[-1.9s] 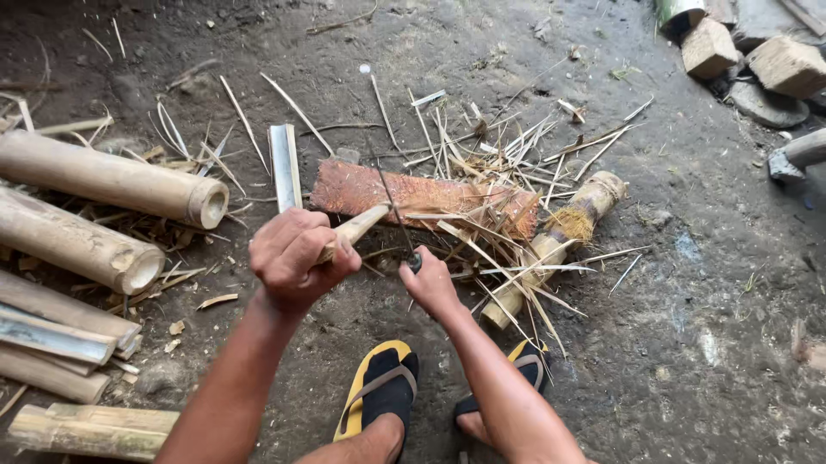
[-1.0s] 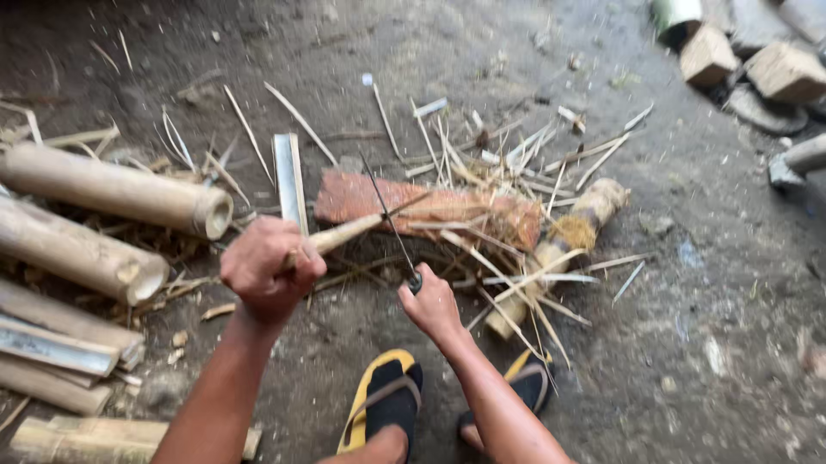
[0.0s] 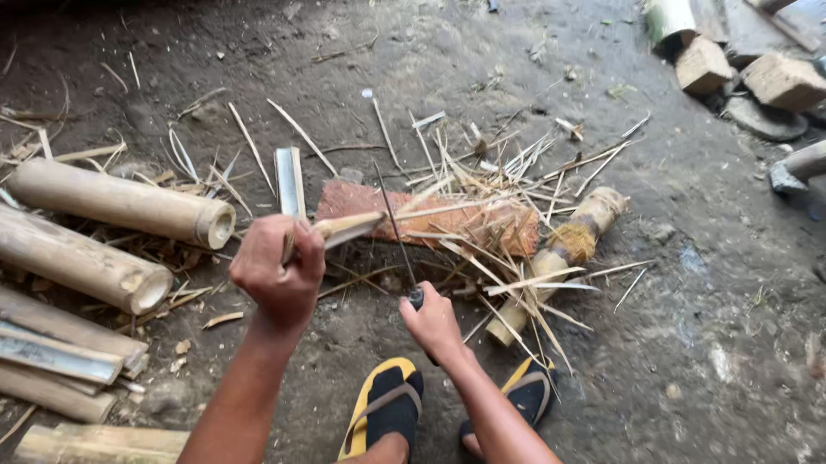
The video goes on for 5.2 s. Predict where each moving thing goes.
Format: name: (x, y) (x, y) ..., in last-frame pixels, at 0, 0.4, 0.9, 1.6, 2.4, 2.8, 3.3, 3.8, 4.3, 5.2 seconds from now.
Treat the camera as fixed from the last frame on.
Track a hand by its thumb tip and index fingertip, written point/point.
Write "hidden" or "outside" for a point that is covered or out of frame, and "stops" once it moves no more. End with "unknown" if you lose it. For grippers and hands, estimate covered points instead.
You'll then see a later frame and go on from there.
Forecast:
black-handled machete: (398, 236) (466, 262) (421, 253) (424, 244) (416, 264) (388, 229) (408, 266) (432, 250) (279, 282) (267, 297)
split bamboo slat: (332, 232) (329, 226) (373, 225) (376, 230) (365, 220) (369, 218) (355, 215) (350, 205) (166, 346) (137, 422)
left hand: (303, 208)/(296, 225) (262, 212)/(277, 204) (371, 231)/(336, 212) (356, 233)/(323, 218) (355, 219)/(321, 205) (376, 222)/(337, 216) (339, 207)/(307, 213) (356, 188)/(310, 180) (206, 326)/(177, 344) (252, 328)/(233, 327)
right hand: (400, 291)/(411, 291) (445, 280)/(447, 290) (431, 318)/(440, 318) (427, 287)/(437, 280) (423, 301)/(429, 298) (407, 311)/(416, 304) (407, 307)/(416, 304) (428, 299)/(439, 299) (313, 339)/(330, 333) (287, 352)/(303, 350)

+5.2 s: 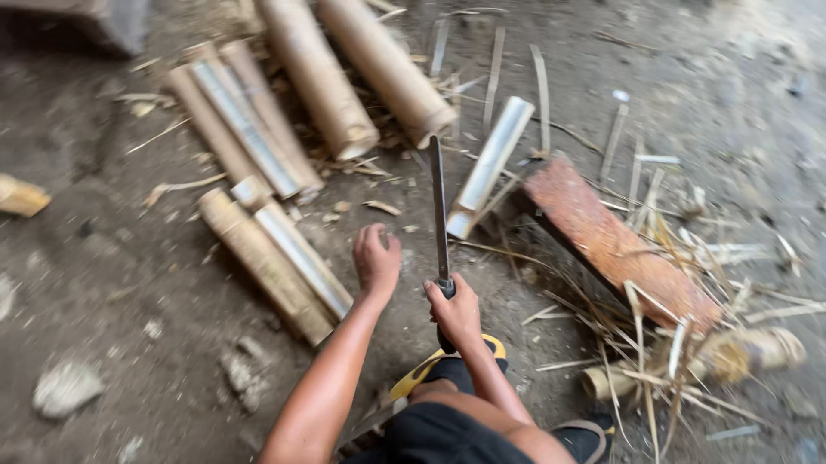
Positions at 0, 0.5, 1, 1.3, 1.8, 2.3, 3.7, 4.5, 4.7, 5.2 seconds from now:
black-handled machete: (440, 226) (555, 241) (591, 270) (615, 270) (614, 264) (602, 278) (570, 262) (598, 248) (589, 294) (585, 247)
split bamboo slat: (490, 166) (495, 169) (605, 151) (655, 216) (713, 312) (725, 306) (690, 276) (690, 266) (695, 272) (654, 261)
left hand: (394, 236)/(381, 223) (484, 215)/(468, 202) (613, 173)/(618, 148) (668, 173)/(661, 161) (626, 313)/(635, 297) (622, 331)/(621, 314) (627, 262)/(634, 243) (619, 265)/(611, 245) (630, 273)/(626, 251) (615, 252)/(612, 234)
right hand: (428, 281)/(436, 288) (522, 289)/(524, 304) (550, 299)/(554, 308) (563, 324)/(577, 327) (578, 361)/(597, 347) (579, 336)/(597, 327) (548, 308)/(560, 307) (564, 350)/(587, 336) (567, 335)/(590, 323) (556, 314)/(578, 303)

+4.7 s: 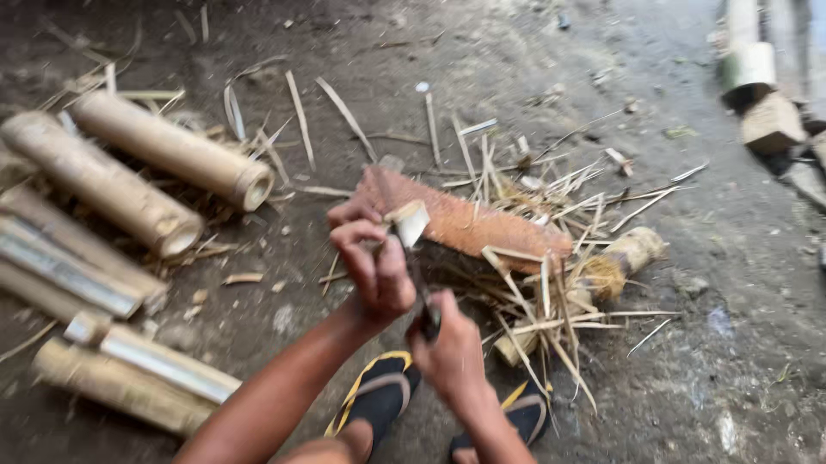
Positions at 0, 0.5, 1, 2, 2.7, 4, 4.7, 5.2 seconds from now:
black-handled machete: (412, 268) (410, 226) (422, 225) (436, 251) (455, 256) (396, 212) (445, 225) (419, 218)
split bamboo slat: (403, 226) (376, 231) (383, 223) (375, 195) (402, 220) (398, 209) (414, 213) (422, 211)
left hand: (387, 245)/(373, 229) (370, 232)/(357, 219) (361, 219)/(350, 206) (340, 174)/(333, 168) (401, 229)/(372, 233) (389, 209)/(356, 216) (418, 207)/(382, 220) (416, 227)/(381, 233)
right hand: (410, 314)/(424, 292) (414, 296)/(429, 276) (420, 289)/(433, 282) (434, 308)/(432, 294) (453, 332)/(469, 325) (427, 303)/(434, 290) (444, 298)/(455, 290) (437, 325)/(446, 312)

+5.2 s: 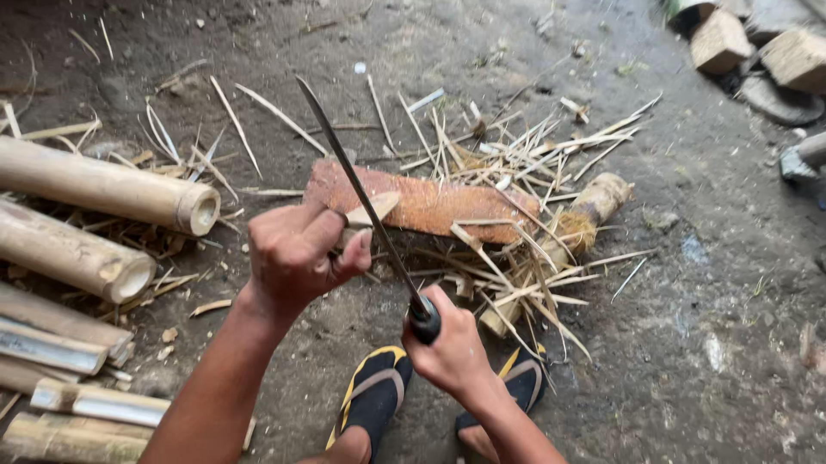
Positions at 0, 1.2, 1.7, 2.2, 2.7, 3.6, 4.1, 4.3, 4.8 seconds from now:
black-handled machete: (373, 217) (406, 209) (402, 213) (395, 226) (389, 235) (426, 240) (388, 226) (400, 211) (385, 225)
split bamboo slat: (365, 214) (341, 208) (332, 207) (327, 198) (316, 200) (348, 214) (357, 245) (363, 247) (358, 236)
left hand: (360, 232)/(327, 243) (330, 213)/(309, 230) (304, 190)/(294, 214) (290, 182)/(280, 209) (276, 175)/(265, 202) (316, 242)/(335, 207) (371, 274)/(344, 246) (373, 272)/(346, 248) (367, 257)/(345, 243)
right hand: (410, 322)/(418, 307) (414, 277)/(426, 268) (424, 290)/(429, 274) (401, 285)/(408, 272) (400, 282)/(412, 274) (437, 328)/(446, 304) (411, 338)/(419, 314) (407, 328)/(421, 311) (403, 324)/(413, 309)

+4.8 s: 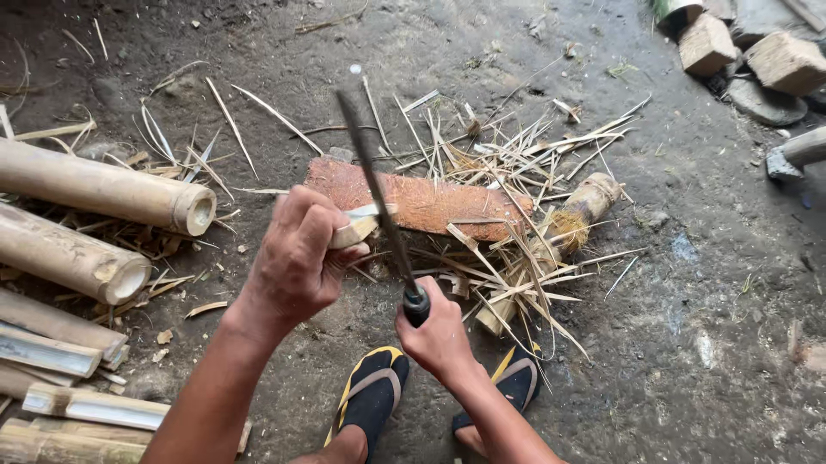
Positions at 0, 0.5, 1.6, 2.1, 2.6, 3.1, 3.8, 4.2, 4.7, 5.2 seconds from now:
black-handled machete: (383, 215) (383, 212) (404, 232) (370, 189) (417, 226) (348, 204) (396, 202) (399, 189) (385, 206) (369, 218)
split bamboo slat: (357, 224) (353, 225) (368, 238) (360, 199) (353, 203) (350, 200) (347, 194) (356, 178) (343, 185) (344, 212)
left hand: (366, 245)/(344, 230) (364, 234)/(339, 224) (379, 263)/(351, 242) (360, 216)/(337, 208) (344, 226)/(324, 211) (340, 212)/(313, 206) (350, 195)/(316, 204) (360, 174)/(322, 181) (340, 182)/(305, 198) (343, 215)/(315, 217)
right hand: (401, 314)/(412, 299) (403, 299)/(413, 281) (407, 307)/(414, 295) (400, 300)/(410, 278) (422, 305)/(434, 292) (392, 302)/(396, 281) (406, 284)/(417, 273) (411, 279)/(420, 266) (409, 300)/(417, 283) (413, 320)/(417, 301)

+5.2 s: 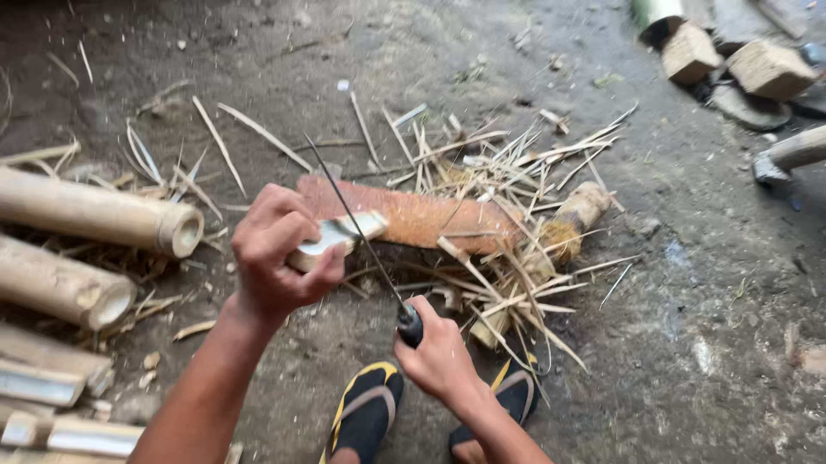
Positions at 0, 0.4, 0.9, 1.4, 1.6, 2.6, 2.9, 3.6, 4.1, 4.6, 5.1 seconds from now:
black-handled machete: (363, 237) (391, 242) (400, 241) (401, 265) (397, 267) (373, 270) (377, 238) (367, 241) (382, 234) (405, 251) (401, 251)
split bamboo slat: (336, 236) (348, 246) (339, 284) (320, 200) (319, 230) (323, 248) (324, 238) (342, 233) (328, 240) (307, 216) (354, 251)
left hand: (334, 239)/(306, 242) (339, 246)/(320, 254) (341, 238)/(369, 261) (343, 190)/(342, 182) (294, 205)/(294, 205) (276, 253)/(278, 247) (270, 227)/(277, 225) (308, 239)/(307, 238) (287, 232)/(282, 228) (280, 203)/(267, 197) (351, 270)/(326, 257)
right hand: (409, 338)/(413, 319) (404, 309)/(411, 292) (406, 313)/(412, 306) (406, 340)/(418, 327) (399, 349)/(411, 330) (385, 329)/(392, 309) (391, 320)/(398, 301) (380, 315)/(390, 297) (391, 307)/(400, 292) (406, 323)/(416, 310) (421, 341)/(432, 325)

